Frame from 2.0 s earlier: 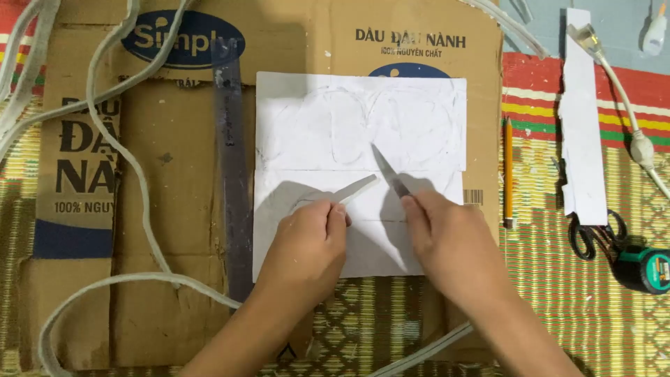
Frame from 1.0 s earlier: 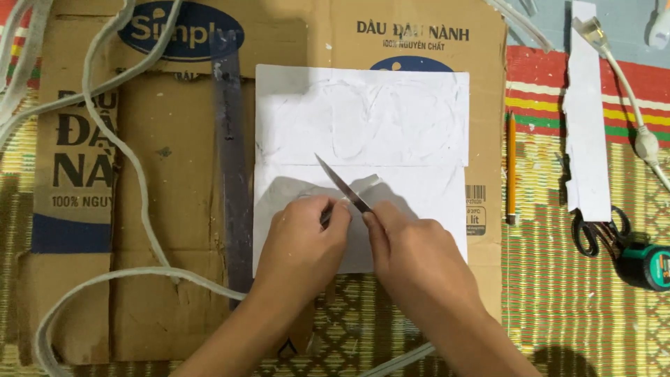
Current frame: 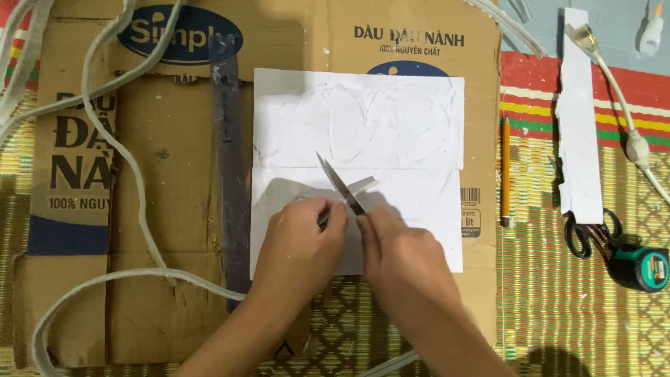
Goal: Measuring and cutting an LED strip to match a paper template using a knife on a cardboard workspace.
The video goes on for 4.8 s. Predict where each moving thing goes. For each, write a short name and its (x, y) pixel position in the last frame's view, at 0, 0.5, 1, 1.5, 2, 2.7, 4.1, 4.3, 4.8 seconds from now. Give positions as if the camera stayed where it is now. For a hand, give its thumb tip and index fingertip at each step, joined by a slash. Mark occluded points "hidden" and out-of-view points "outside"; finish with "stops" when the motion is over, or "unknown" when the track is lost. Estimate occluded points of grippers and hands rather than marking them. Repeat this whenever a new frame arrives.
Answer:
knife with yellow handle: (352, 202) (352, 200) (356, 199) (351, 200) (355, 200) (374, 188) (364, 194) (354, 196) (365, 196)
right hand: (361, 225)/(365, 226) (361, 224)/(369, 230) (365, 218)/(373, 244) (361, 220)/(369, 241) (363, 218)/(370, 242) (381, 207)/(372, 187) (374, 211)/(366, 207) (364, 216)/(370, 237) (376, 215)/(376, 233)

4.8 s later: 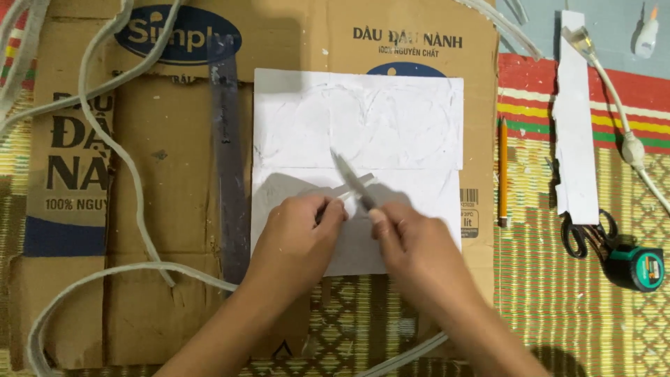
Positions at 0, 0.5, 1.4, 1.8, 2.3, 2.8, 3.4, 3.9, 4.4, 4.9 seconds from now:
left hand: (339, 200)/(337, 238) (344, 204)/(339, 240) (340, 204)/(348, 236) (340, 207)/(346, 232) (341, 204)/(343, 223) (340, 198)/(343, 231) (342, 202)/(337, 240) stops
right hand: (375, 215)/(374, 233) (370, 215)/(369, 232) (376, 208)/(370, 238) (385, 209)/(378, 235) (381, 211)/(369, 242) (370, 212)/(363, 246) (362, 216)/(370, 240) (364, 217)/(369, 245) (371, 214)/(373, 242) (363, 218)/(367, 249)

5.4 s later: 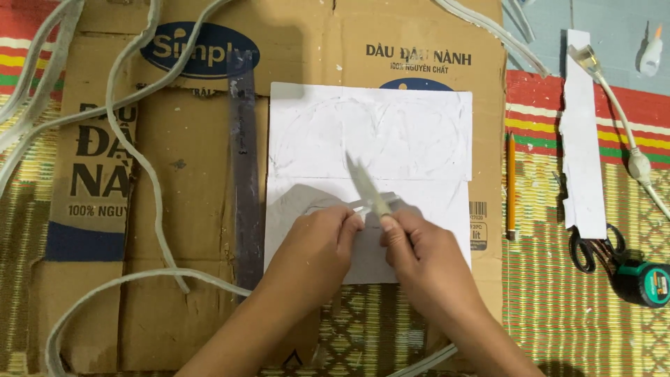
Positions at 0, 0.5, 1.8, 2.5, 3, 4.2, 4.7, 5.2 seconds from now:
knife with yellow handle: (379, 205) (373, 208) (411, 191) (406, 193) (435, 201) (385, 203) (379, 196) (376, 195)
long white LED strip: (360, 210) (360, 209) (363, 210) (362, 210) (383, 211) (370, 204) (380, 206) (376, 206)
left hand: (358, 216)/(356, 250) (357, 216)/(357, 249) (354, 217)/(366, 237) (355, 215)/(365, 240) (372, 223)/(376, 248) (367, 213)/(365, 242) (377, 208)/(371, 241) (373, 206)/(358, 246)
right hand: (385, 221)/(384, 247) (380, 225)/(383, 255) (420, 211)/(417, 188) (413, 210)/(410, 187) (390, 216)/(404, 214) (398, 214)/(378, 177) (399, 217)/(384, 191) (396, 215)/(388, 197)

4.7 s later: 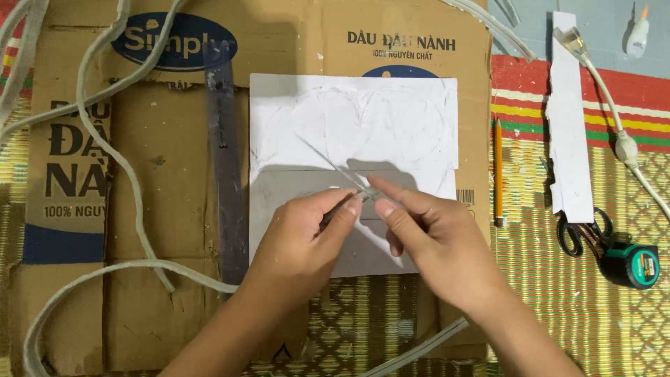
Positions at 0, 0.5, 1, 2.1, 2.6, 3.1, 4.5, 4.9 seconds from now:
knife with yellow handle: (361, 187) (359, 187) (363, 190) (367, 203) (373, 201) (377, 199) (374, 191) (374, 190)
left hand: (358, 200)/(353, 233) (355, 198)/(341, 239) (355, 206)/(354, 240) (354, 201)/(373, 221) (356, 204)/(337, 237) (358, 202)/(335, 238) (366, 204)/(346, 241) (363, 203)/(361, 236)
right hand: (382, 208)/(367, 182) (379, 206)/(372, 188) (380, 203)/(366, 201) (367, 216)/(367, 169) (373, 215)/(371, 165) (374, 215)/(377, 159) (381, 209)/(378, 158) (379, 210)/(378, 157)

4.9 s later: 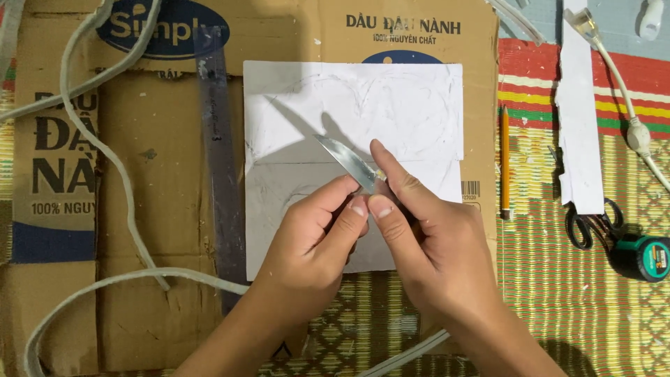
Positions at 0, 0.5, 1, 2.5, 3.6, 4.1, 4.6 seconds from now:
knife with yellow handle: (375, 183) (388, 168) (379, 187) (380, 189) (387, 176) (357, 193) (396, 173)
long white LED strip: (363, 193) (373, 191) (365, 195) (364, 195) (373, 192) (356, 194) (353, 204)
left hand: (364, 197)/(361, 232) (371, 203)/(388, 212) (368, 201)/(354, 238) (365, 200)/(361, 236) (367, 204)/(386, 221) (353, 198)/(367, 225) (342, 208)/(359, 231)
right hand: (380, 205)/(379, 148) (396, 195)/(390, 142) (380, 204)/(375, 154) (381, 205)/(377, 156) (392, 196)/(381, 155) (375, 211)/(386, 236) (405, 188)/(412, 214)

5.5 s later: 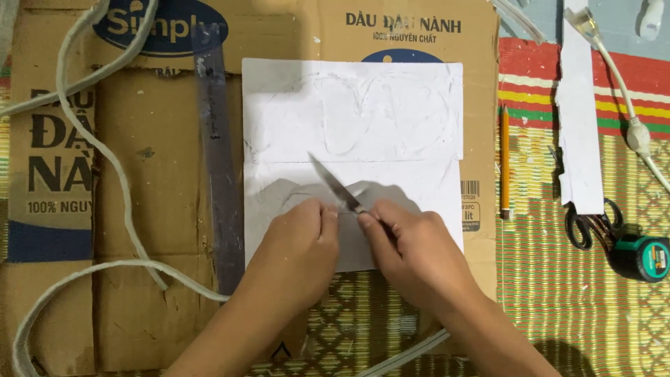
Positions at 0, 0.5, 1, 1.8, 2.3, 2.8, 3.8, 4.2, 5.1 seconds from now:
knife with yellow handle: (351, 201) (376, 191) (378, 194) (374, 195) (376, 193) (372, 198) (380, 188) (375, 185) (377, 190)
right hand: (364, 220)/(383, 241) (381, 204)/(378, 237) (381, 204)/(388, 239) (375, 209)/(381, 248) (377, 205)/(387, 247) (375, 208)/(386, 244) (382, 202)/(384, 245) (382, 207)/(374, 221) (381, 204)/(382, 219)

